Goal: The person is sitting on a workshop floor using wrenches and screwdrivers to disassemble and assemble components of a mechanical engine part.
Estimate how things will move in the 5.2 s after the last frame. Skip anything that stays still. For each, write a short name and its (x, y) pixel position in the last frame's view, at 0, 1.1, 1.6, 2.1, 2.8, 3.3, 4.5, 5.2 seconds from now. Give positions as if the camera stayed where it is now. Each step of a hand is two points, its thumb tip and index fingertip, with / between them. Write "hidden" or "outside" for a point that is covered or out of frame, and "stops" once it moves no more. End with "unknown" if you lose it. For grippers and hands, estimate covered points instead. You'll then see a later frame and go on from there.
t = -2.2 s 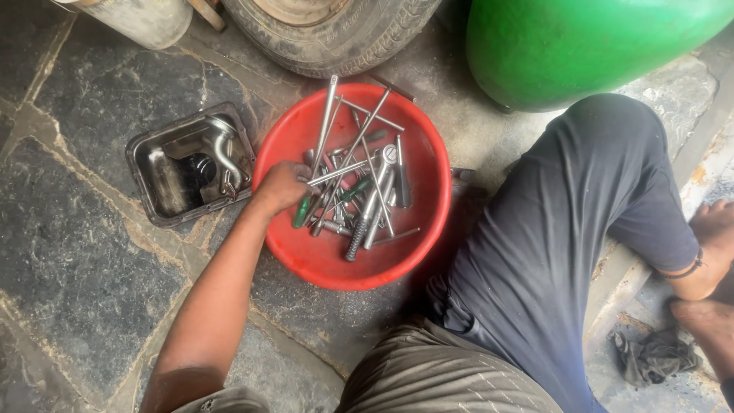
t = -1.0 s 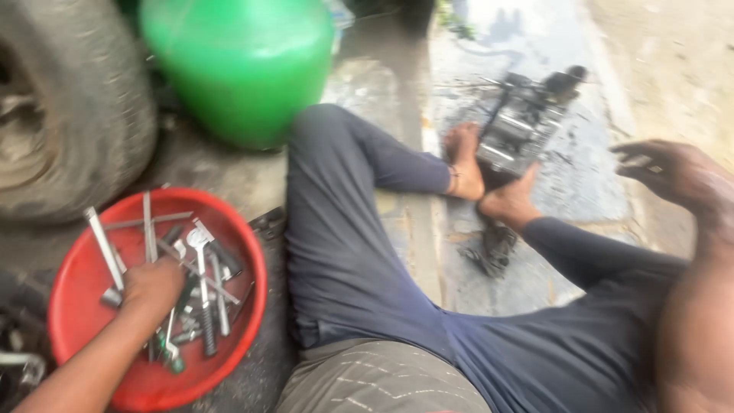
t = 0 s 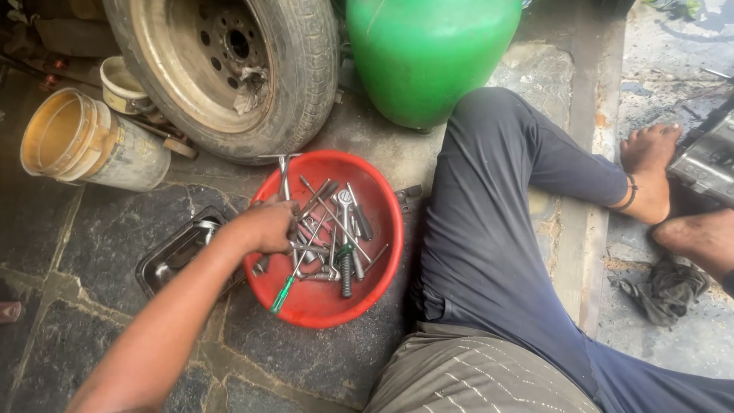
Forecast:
silver double-ended ring spanner: hidden (313, 223) (324, 224) (531, 128) (688, 195) (676, 173) (662, 179) (686, 200)
green-handled screwdriver: (290, 279) (330, 252) hidden hidden hidden hidden hidden hidden
left hand: (284, 252)/(287, 236) (325, 227)/(321, 216) (332, 225)/(329, 217) (535, 116)/(540, 119) outside (715, 160)/(720, 158) outside (726, 165)/outside
right hand: (697, 241)/(687, 216) (700, 205)/(696, 179) outside outside (673, 201)/(669, 198) (648, 174)/(651, 172) (669, 176)/(658, 173) (682, 195)/(680, 195)

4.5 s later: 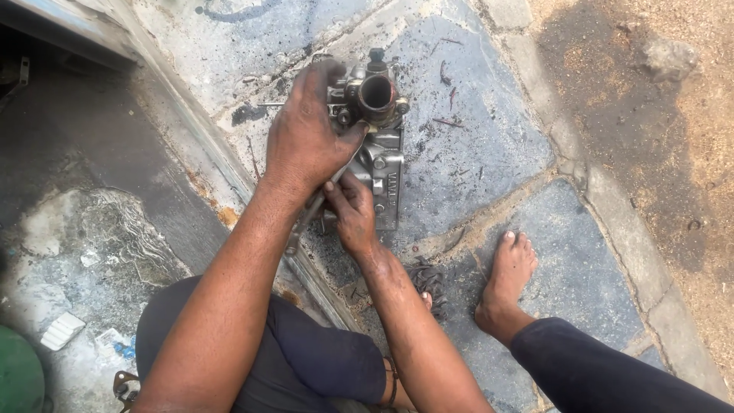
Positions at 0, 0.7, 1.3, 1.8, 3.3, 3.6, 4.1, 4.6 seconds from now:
silver double-ended ring spanner: (326, 189) (364, 202) (328, 193) (388, 186) (436, 147) (442, 122) (413, 174) (443, 104)
left hand: (362, 128)/(338, 86) (362, 144)/(348, 77) (361, 132)/(345, 79) (358, 132)/(342, 81) (356, 131)/(350, 124) (354, 130)/(346, 105) (358, 129)/(350, 118) (353, 132)/(354, 118)
right hand: (329, 182)/(317, 182) (355, 203)/(356, 194) (329, 192)/(327, 182) (383, 190)/(382, 169) (430, 148)/(425, 142) (451, 119)/(435, 119) (421, 183)/(411, 178) (444, 100)/(430, 102)

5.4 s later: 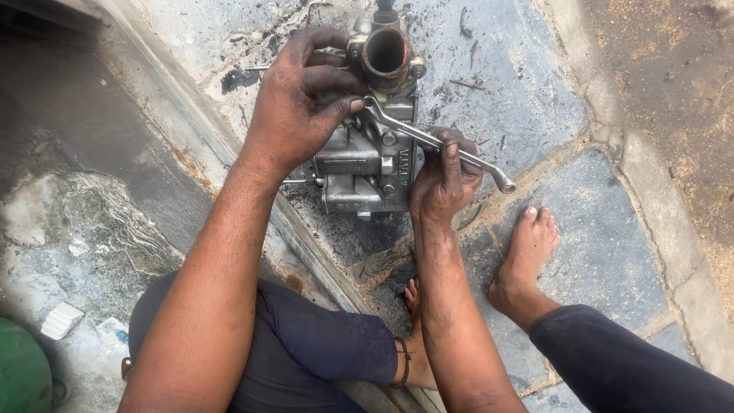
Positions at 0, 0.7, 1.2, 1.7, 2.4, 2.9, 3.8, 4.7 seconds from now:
silver double-ended ring spanner: (438, 143) (458, 126) (460, 135) (437, 186) (445, 180) (428, 174) (431, 175) (455, 147)
left hand: (365, 106)/(359, 94) (367, 102)/(358, 92) (368, 116)/(350, 62) (375, 123)/(368, 108) (370, 127)/(364, 114) (369, 116)/(362, 101) stops
right hand: (452, 147)/(448, 142) (459, 129)/(458, 118) (460, 139)/(449, 136) (407, 189)/(418, 176) (432, 174)/(432, 166) (418, 183)/(417, 167) (431, 175)/(433, 167) (446, 153)/(453, 144)

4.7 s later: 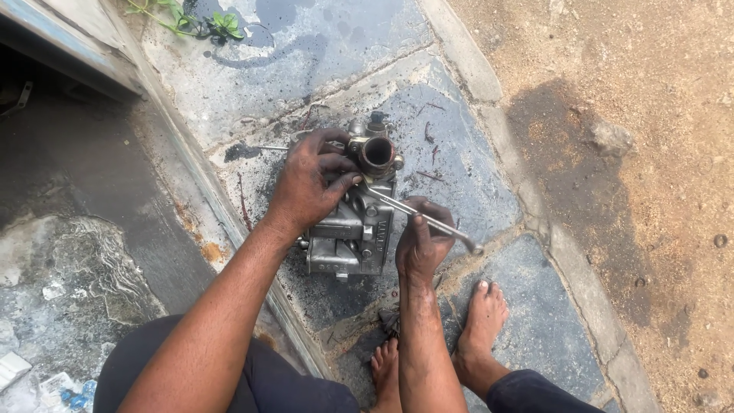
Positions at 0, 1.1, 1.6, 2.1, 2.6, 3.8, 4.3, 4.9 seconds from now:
silver double-ended ring spanner: (420, 215) (425, 208) (410, 225) (407, 232) (408, 228) (415, 215) (403, 227) (407, 223)
left hand: (357, 185)/(351, 175) (351, 182)/(348, 178) (354, 198)/(351, 178) (352, 196)/(348, 180) (351, 190)/(345, 180) (351, 189)/(348, 179) (352, 183)/(339, 148) (352, 181)/(344, 174)
right hand: (413, 218)/(419, 212) (434, 210)/(426, 204) (415, 231)/(415, 223) (428, 233)/(418, 218) (429, 241)/(419, 230) (427, 222)/(411, 209) (412, 239)/(403, 230) (410, 235)/(405, 224)

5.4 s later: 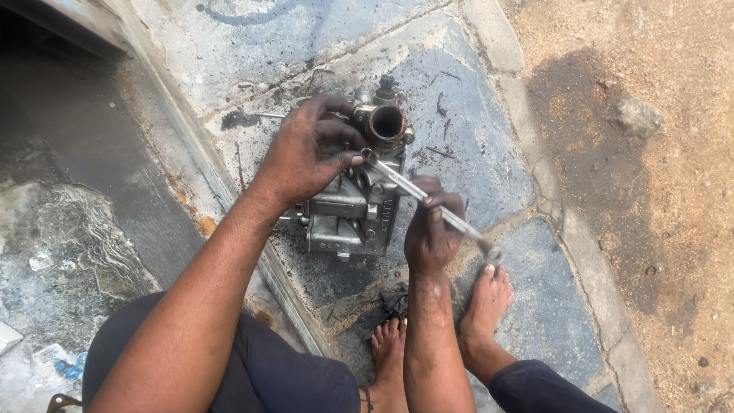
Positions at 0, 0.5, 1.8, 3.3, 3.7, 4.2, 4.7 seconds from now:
silver double-ended ring spanner: (430, 202) (396, 220) (403, 220) (413, 219) (447, 180) (401, 235) (397, 232)
right hand: (439, 206)/(427, 202) (380, 239)/(389, 221) (385, 229)/(395, 210) (402, 231)/(410, 210) (442, 184)/(431, 179) (393, 240)/(395, 237) (365, 247)/(381, 222)

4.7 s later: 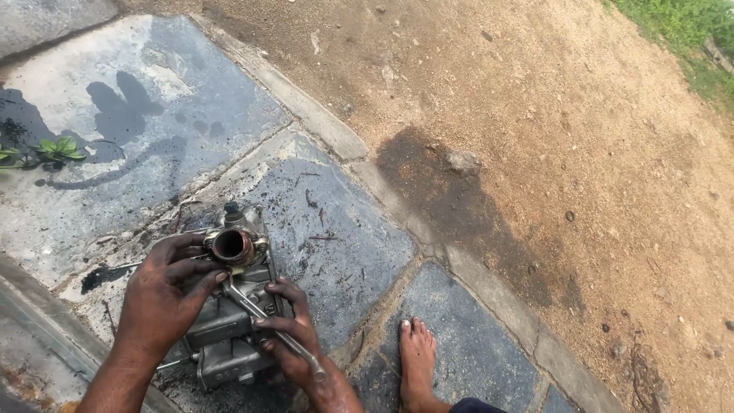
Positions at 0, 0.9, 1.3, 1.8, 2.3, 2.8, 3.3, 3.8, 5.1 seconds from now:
silver double-ended ring spanner: (273, 325) (276, 319) (299, 270) (290, 299) (271, 322) (241, 330) (259, 308) (300, 290) (259, 319)
grey metal engine part with pipe outlet: (228, 312) (228, 312) (228, 312) (228, 312) (228, 312) (228, 312) (231, 301) (234, 299) (235, 291)
left hand: (223, 281)/(213, 269) (219, 272)/(207, 262) (223, 269)/(212, 259) (226, 275)/(216, 268) (221, 268)/(211, 261) (223, 270)/(215, 263) (235, 261)/(223, 257) (237, 259)/(229, 250) (241, 261)/(230, 257)
right hand: (248, 355)/(253, 323) (257, 328)/(259, 318) (291, 272)/(282, 267) (294, 303)/(286, 305) (252, 330)/(246, 320) (255, 322)/(251, 304) (257, 316)/(266, 307) (280, 292)/(284, 286) (254, 306)/(249, 303)

